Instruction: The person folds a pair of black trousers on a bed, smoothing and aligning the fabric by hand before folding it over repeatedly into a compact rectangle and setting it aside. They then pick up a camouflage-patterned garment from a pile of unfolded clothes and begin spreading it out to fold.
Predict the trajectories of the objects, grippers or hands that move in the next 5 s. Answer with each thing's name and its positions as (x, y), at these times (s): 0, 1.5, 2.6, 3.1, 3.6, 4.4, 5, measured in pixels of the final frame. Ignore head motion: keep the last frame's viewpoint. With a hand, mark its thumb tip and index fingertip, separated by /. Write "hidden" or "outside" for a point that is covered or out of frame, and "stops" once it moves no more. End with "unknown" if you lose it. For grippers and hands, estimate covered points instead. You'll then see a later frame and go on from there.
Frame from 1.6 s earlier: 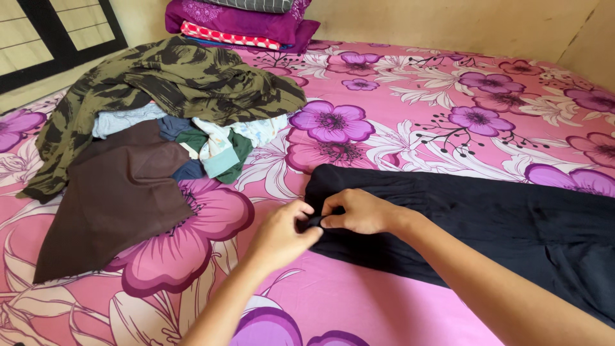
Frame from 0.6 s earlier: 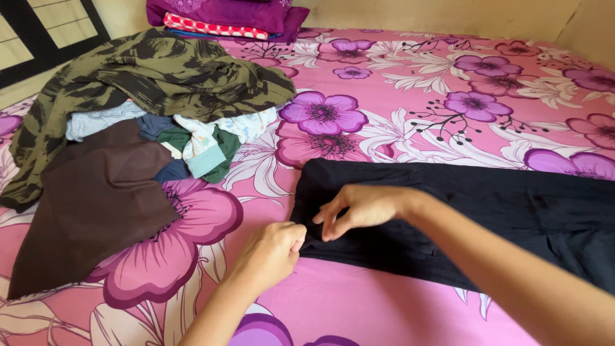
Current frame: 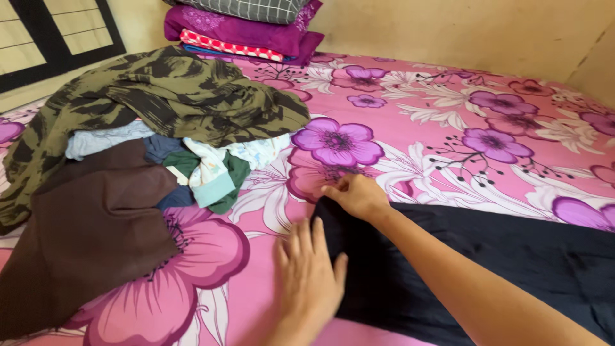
black trousers: (500, 255) (464, 272) (542, 280) (543, 283) (570, 299) (592, 287) (529, 297)
left hand: (343, 254)/(314, 218) (366, 281)/(348, 224) (365, 230)/(353, 203) (375, 239)/(349, 203) (374, 233)/(345, 202) (378, 304)/(362, 231) (356, 249)/(340, 219)
right hand: (326, 191)/(340, 192) (389, 170)/(381, 166) (410, 206)/(404, 200) (430, 219)/(426, 209) (429, 276)/(434, 260) (465, 325)/(427, 271) (372, 246)/(379, 220)

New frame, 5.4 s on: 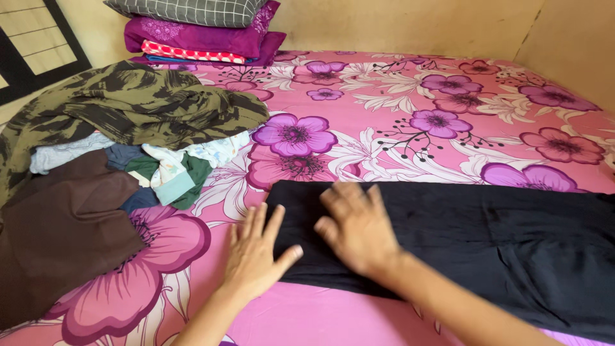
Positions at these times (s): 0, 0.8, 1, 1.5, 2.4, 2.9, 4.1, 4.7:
black trousers: (461, 245) (471, 249) (468, 252) (532, 261) (537, 262) (567, 250) (562, 258) (521, 266)
left hand: (298, 251)/(276, 207) (277, 233)/(276, 229) (279, 215)/(287, 214) (431, 173)/(422, 162) (434, 274)/(408, 212) (396, 291)/(402, 238) (429, 234)/(415, 198) (390, 192)/(391, 178)
right hand: (325, 225)/(333, 197) (321, 219)/(340, 196) (332, 208)/(345, 192) (394, 191)/(371, 185) (462, 215)/(439, 205) (494, 192)/(467, 195) (439, 230)/(431, 211) (470, 199)/(478, 201)

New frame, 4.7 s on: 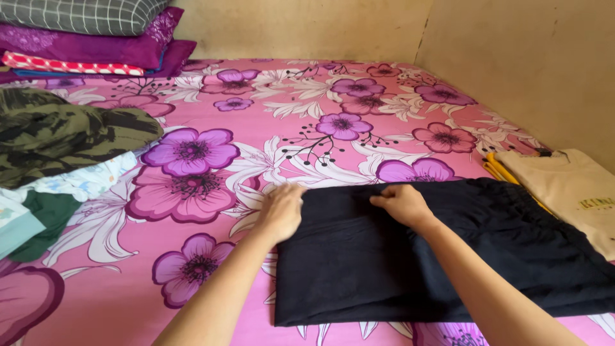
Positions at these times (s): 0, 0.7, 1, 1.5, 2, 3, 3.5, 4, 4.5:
black trousers: (423, 255) (402, 250) (403, 253) (411, 253) (412, 256) (420, 254) (439, 236) (431, 260) (443, 248)
left hand: (300, 199)/(302, 185) (300, 204)/(308, 192) (301, 202)/(307, 199) (298, 193)/(293, 202) (294, 193)/(290, 179) (284, 224)/(270, 211) (297, 280)/(285, 237) (289, 234)/(269, 232) (304, 225)/(305, 225)
right hand: (375, 197)/(385, 197) (384, 173)/(369, 171) (385, 171)/(370, 170) (382, 188)/(383, 191) (381, 194)/(390, 191) (400, 212)/(405, 208) (384, 232)/(392, 213) (392, 211)/(397, 198) (365, 228)/(371, 198)

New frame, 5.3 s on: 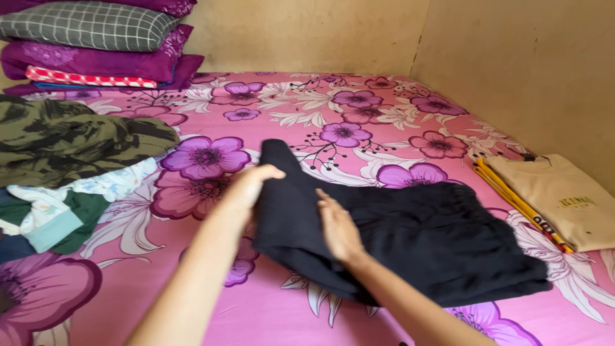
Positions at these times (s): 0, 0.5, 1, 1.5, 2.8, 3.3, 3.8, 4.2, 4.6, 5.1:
black trousers: (389, 235) (366, 236) (372, 254) (384, 248) (386, 250) (387, 253) (388, 251) (384, 247) (352, 216) (340, 222)
left hand: (278, 175)/(281, 176) (291, 154)/(289, 155) (364, 195)/(349, 189) (342, 235)/(325, 210) (346, 334)/(368, 292) (320, 206)/(313, 204) (325, 195)/(329, 198) (311, 190)/(318, 190) (291, 244)/(288, 238) (273, 228)/(268, 234)
right hand: (326, 202)/(321, 192) (311, 195)/(289, 192) (403, 211)/(386, 217) (415, 200)/(402, 210) (418, 224)/(426, 204) (412, 212)/(437, 199) (421, 239)/(435, 238) (432, 246)/(422, 227) (397, 148)/(395, 118) (407, 241)/(424, 257)

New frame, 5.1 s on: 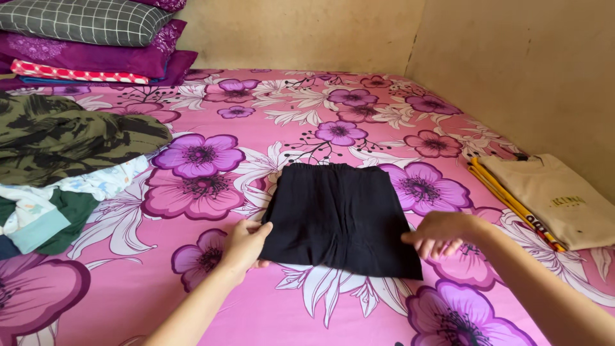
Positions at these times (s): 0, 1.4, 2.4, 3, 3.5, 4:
black trousers: (338, 219) (343, 221) (344, 221) (336, 219) (347, 219) (549, 169)
left hand: (270, 226)/(265, 231) (307, 217)/(286, 198) (279, 210)/(276, 195) (275, 211)/(278, 213) (292, 196)/(293, 197) (455, 139)/(456, 141)
right hand: (405, 239)/(422, 254) (374, 200)/(388, 183) (393, 196)/(403, 184) (390, 212)/(391, 221) (386, 216)/(384, 225) (567, 151)/(562, 159)

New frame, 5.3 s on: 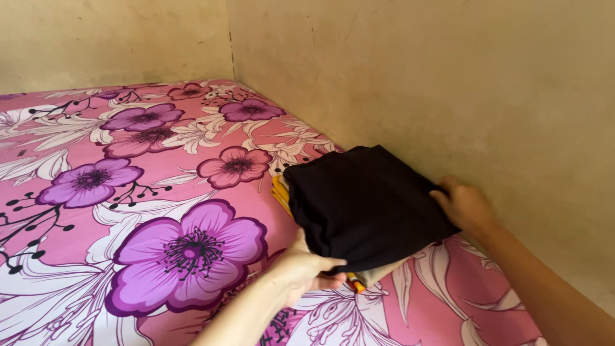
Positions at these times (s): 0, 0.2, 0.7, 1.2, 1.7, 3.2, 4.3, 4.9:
black trousers: (365, 205) (361, 213) (345, 208) (345, 208) (345, 208) (345, 208) (345, 208) hidden
left hand: (339, 265)/(309, 227) (345, 309)/(298, 250) (358, 223)/(331, 190) (280, 241)/(271, 229) outside outside outside outside
right hand: (433, 193)/(440, 185) (430, 198)/(436, 183) (366, 194)/(385, 174) (278, 226)/(273, 185) outside outside outside outside

